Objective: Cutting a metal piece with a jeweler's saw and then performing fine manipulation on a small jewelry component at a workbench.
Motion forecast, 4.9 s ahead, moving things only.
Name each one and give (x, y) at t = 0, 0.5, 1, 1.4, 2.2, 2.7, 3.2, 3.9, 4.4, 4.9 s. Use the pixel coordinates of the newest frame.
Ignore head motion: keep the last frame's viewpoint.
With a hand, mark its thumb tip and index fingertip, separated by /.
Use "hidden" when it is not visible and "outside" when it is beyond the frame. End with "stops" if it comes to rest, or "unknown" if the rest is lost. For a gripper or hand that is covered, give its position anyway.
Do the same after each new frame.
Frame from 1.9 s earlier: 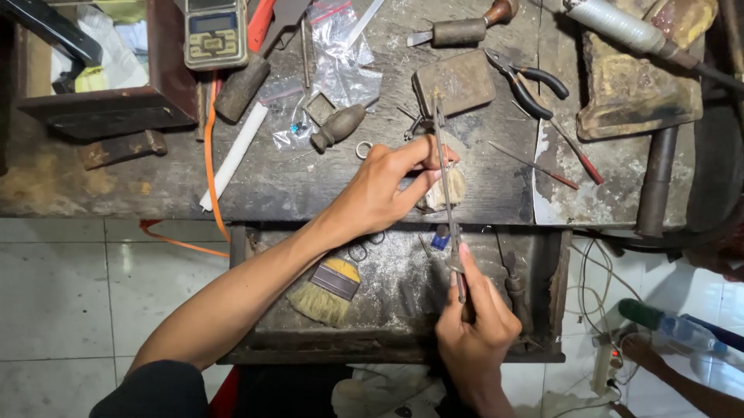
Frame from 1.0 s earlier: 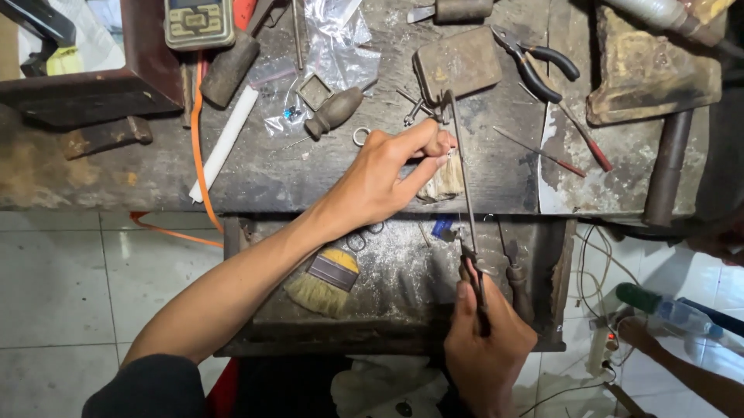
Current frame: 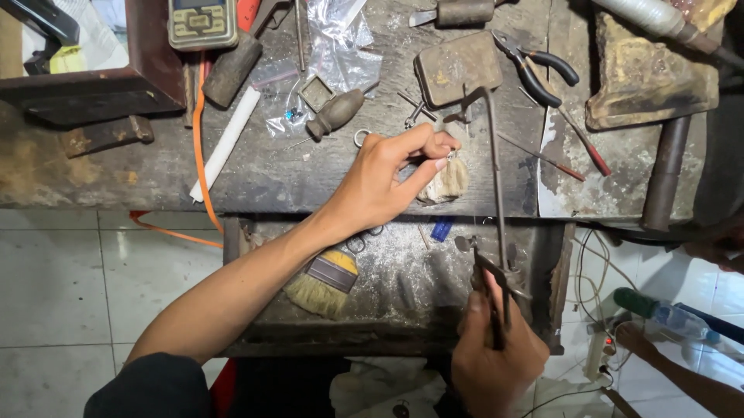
jeweler's saw: (491, 215) (472, 212) (468, 211) (460, 212) (447, 194) (472, 218) (470, 202) (467, 214) stops
left hand: (436, 162)/(439, 165) (443, 164)/(438, 165) (444, 167)/(438, 168) (439, 168)/(436, 173) (444, 169)/(453, 151) (439, 166)/(439, 170) (441, 167)/(433, 176) (442, 165)/(444, 163) (446, 167)/(441, 165) (444, 169)/(441, 170)
right hand: (484, 295)/(488, 273) (470, 286)/(463, 312) (464, 285)/(464, 321) (460, 281)/(454, 305) (460, 259)/(465, 234) (469, 293)/(461, 294) (469, 278)/(475, 255) (468, 286)/(468, 327) (469, 285)/(473, 326) (471, 286)/(473, 321)

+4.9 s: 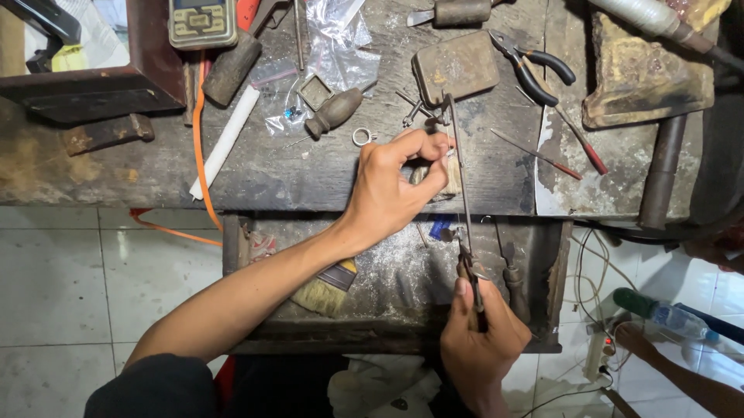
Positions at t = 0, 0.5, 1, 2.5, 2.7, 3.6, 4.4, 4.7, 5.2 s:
jeweler's saw: (465, 209) (471, 211) (476, 214) (451, 213) (449, 203) (470, 214) (494, 217) (478, 213) (492, 213)
left hand: (441, 166)/(438, 168) (437, 165)/(438, 165) (438, 165)/(435, 165) (432, 170)/(432, 169) (432, 169)/(434, 168) (441, 166)/(432, 174) (446, 167)/(444, 160) (447, 166)/(442, 156) (444, 164)/(445, 149)
right hand: (468, 283)/(470, 318) (468, 283)/(473, 268) (477, 281)/(479, 282) (467, 283)/(470, 259) (464, 271)/(468, 248) (472, 289)/(483, 269) (485, 294)/(485, 278) (474, 288)/(472, 273) (481, 288)/(483, 269)

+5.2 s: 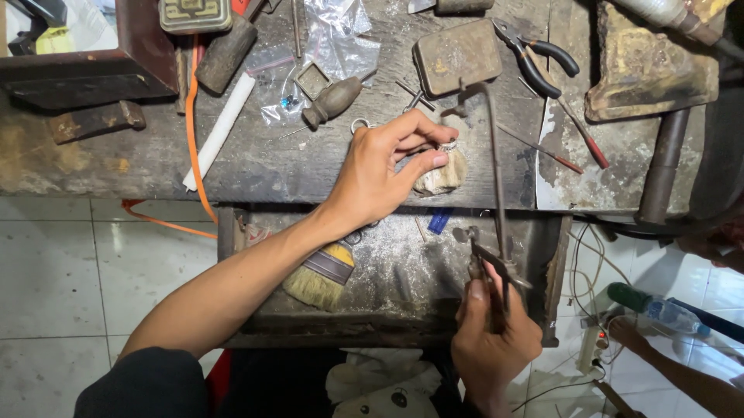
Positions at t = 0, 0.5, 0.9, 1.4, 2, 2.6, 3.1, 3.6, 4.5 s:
jeweler's saw: (492, 207) (459, 206) (455, 204) (452, 203) (460, 183) (466, 198) (475, 211) (480, 218) (460, 205)
left hand: (445, 156)/(446, 141) (435, 156)/(438, 158) (432, 156)/(443, 150) (431, 157)/(441, 157) (431, 156)/(435, 160) (438, 161)/(431, 165) (435, 156)/(434, 164) (444, 158)/(442, 156) (439, 155)/(441, 155)
right hand: (480, 283)/(482, 263) (468, 279)/(481, 259) (468, 280)/(477, 258) (470, 278)/(475, 253) (466, 258)/(481, 238) (469, 277)/(483, 251) (476, 290)/(483, 269) (479, 297)/(487, 277) (470, 281)/(485, 258)

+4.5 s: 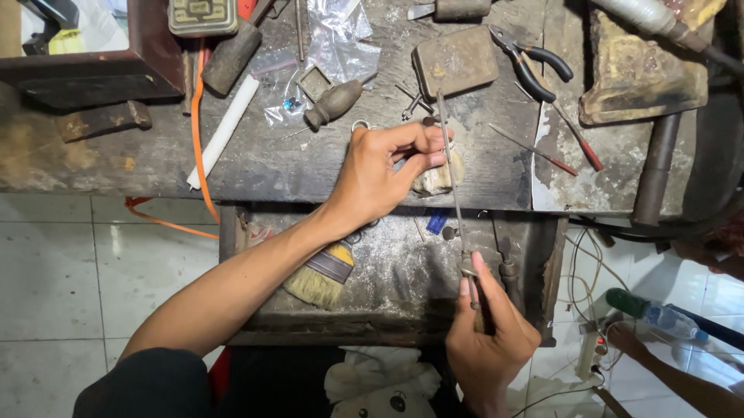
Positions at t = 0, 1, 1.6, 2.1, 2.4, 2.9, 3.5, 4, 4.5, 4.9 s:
jeweler's saw: (457, 206) (450, 204) (458, 187) (443, 191) (438, 195) (456, 199) (462, 197) (474, 208) stops
right hand: (467, 280)/(482, 257) (466, 276)/(473, 253) (463, 262)/(478, 240) (469, 260)/(474, 237) (466, 263)/(472, 239) (466, 272)/(477, 248) (473, 277)/(485, 256) (479, 285)/(492, 266) (475, 282)/(488, 263) (478, 281)/(487, 261)

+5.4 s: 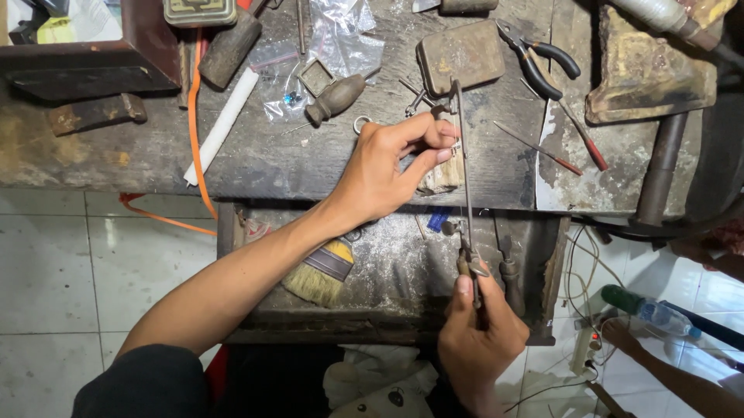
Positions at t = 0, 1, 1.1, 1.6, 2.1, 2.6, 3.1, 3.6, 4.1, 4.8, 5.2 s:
jeweler's saw: (467, 202) (492, 184) (492, 184) (496, 181) (497, 181) (494, 180) (479, 179) (468, 169) (483, 160) (526, 141) (512, 180)
left hand: (443, 153)/(439, 156) (436, 150)/(440, 155) (439, 151)/(441, 153) (440, 153)/(444, 149) (439, 153)/(442, 150) (438, 155)/(440, 154) (437, 155)/(432, 161) (427, 151)/(430, 159) (423, 152)/(430, 159) (427, 152)/(431, 161) (426, 150)/(422, 163)
right hand: (466, 281)/(480, 267) (494, 264)/(498, 245) (494, 265)/(499, 243) (497, 261)/(504, 242) (500, 261)/(506, 240) (501, 259)/(506, 235) (492, 252)/(503, 231) (485, 241)/(493, 214) (488, 241)/(495, 212) (510, 235)/(513, 207) (509, 263)/(510, 234)

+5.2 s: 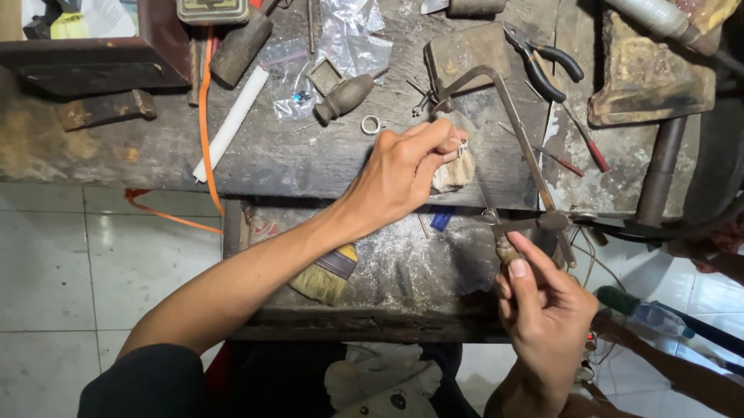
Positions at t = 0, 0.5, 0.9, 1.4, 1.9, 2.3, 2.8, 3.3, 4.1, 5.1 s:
jeweler's saw: (518, 180) (521, 176) (515, 162) (509, 176) (513, 175) (521, 185) (546, 190) (458, 207) (455, 206) (449, 181)
left hand: (436, 149)/(432, 162) (439, 151)/(439, 158) (436, 151)/(436, 160) (437, 151)/(439, 161) (442, 151)/(445, 157) (439, 152)/(444, 156) (451, 154)/(453, 145) (442, 156)/(441, 153) (440, 161)/(451, 150) (448, 156)/(463, 131)
right hand: (516, 261)/(517, 233) (521, 257)/(520, 229) (511, 243)/(511, 216) (516, 260)/(519, 230) (520, 259)/(523, 227) (530, 272)/(532, 237) (534, 290)/(536, 273) (475, 277)/(480, 258) (474, 281)/(479, 258) (470, 258)/(476, 230)

